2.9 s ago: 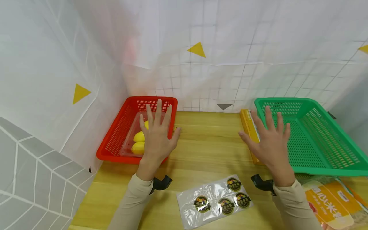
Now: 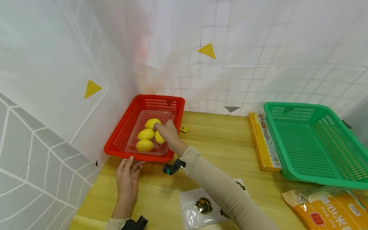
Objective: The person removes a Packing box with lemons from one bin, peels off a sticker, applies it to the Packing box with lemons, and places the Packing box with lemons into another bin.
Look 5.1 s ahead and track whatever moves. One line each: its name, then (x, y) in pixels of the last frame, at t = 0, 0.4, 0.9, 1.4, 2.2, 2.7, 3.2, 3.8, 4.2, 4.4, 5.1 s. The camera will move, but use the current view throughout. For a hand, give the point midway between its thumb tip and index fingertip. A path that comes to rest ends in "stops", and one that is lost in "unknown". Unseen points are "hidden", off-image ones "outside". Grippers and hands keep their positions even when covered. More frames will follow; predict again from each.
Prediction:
clear plastic box of lemons: (150, 134) (146, 134) (145, 133) (143, 131) (144, 121) (159, 119) (174, 119) (188, 124) (198, 131) (203, 134) (211, 146)
right hand: (162, 126) (159, 128) (165, 128) (160, 125) (168, 114) (184, 110) (198, 110) (212, 117) (221, 124) (225, 127) (232, 137)

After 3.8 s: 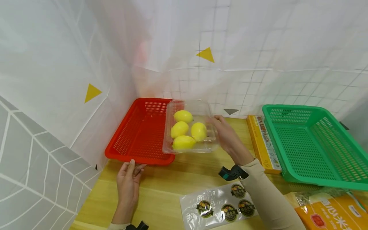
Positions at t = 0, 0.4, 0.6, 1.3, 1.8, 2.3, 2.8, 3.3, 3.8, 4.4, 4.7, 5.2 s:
clear plastic box of lemons: (189, 127) (198, 134) (203, 136) (211, 148) (213, 154) (215, 153) stops
glossy white sticker sheet: (217, 206) (217, 206) (217, 206) (217, 206) (217, 206) (217, 206) (217, 207) (217, 214) stops
left hand: (137, 162) (137, 162) (137, 162) (137, 163) (144, 166) (177, 175) (201, 193) (205, 196) (189, 156) stops
right hand: (212, 119) (221, 127) (224, 129) (231, 140) (232, 143) (241, 155) (243, 157) (246, 147) (250, 149) (251, 146) stops

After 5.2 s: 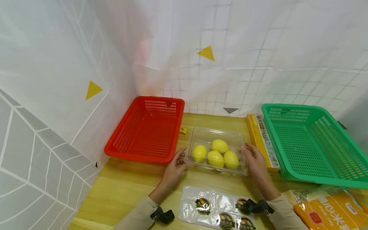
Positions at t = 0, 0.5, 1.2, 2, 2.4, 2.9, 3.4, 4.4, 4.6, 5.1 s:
round black and gold sticker: (202, 206) (202, 206) (202, 206) (202, 206) (202, 205) (203, 206) (212, 186) (206, 176) (206, 172) (208, 166)
left hand: (191, 156) (191, 161) (200, 183) (202, 186) (202, 186) (202, 188) (205, 185) (207, 175) (205, 172) (206, 166)
right hand: (249, 144) (254, 151) (209, 194) (203, 204) (203, 206) (206, 202) (218, 180) (214, 173) (215, 172) (219, 166)

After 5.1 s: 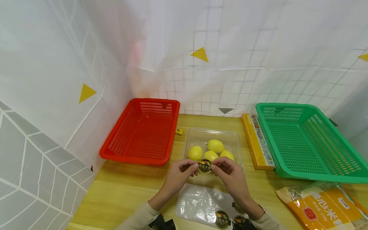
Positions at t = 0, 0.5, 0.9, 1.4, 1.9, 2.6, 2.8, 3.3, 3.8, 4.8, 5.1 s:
round black and gold sticker: (205, 166) (210, 154) (210, 151) (209, 147) (210, 143) (208, 145) stops
left hand: (203, 167) (207, 154) (207, 152) (206, 149) (208, 144) (206, 147) (206, 147) (208, 147) (208, 147) (204, 145) (205, 146)
right hand: (215, 166) (221, 154) (220, 150) (218, 146) (219, 141) (218, 144) (218, 145) (218, 145) (211, 146) (210, 149) (213, 147)

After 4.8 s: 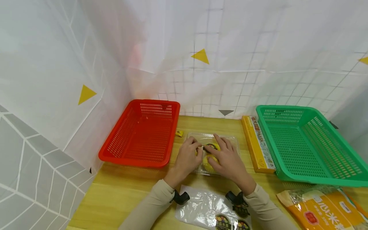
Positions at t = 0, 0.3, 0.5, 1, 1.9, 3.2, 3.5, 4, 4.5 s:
clear plastic box of lemons: (212, 155) (212, 155) (212, 155) (212, 155) (212, 157) (208, 154) (207, 154) stops
round black and gold sticker: (209, 149) (209, 148) (209, 148) (211, 148) (212, 148) (207, 144) (206, 144) (203, 145) (202, 145)
left hand: (204, 147) (205, 148) (205, 147) (195, 146) (191, 158) (196, 160) (196, 160) (194, 162) (194, 162)
right hand: (210, 151) (213, 149) (215, 148) (236, 142) (242, 148) (238, 154) (236, 155) (234, 155) (249, 158)

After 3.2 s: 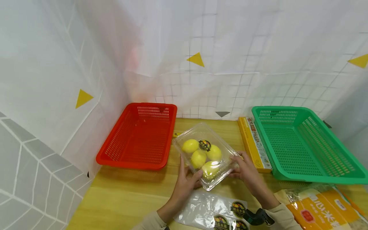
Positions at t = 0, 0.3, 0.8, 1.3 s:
right hand: (236, 155) (234, 155) (231, 156) (246, 158)

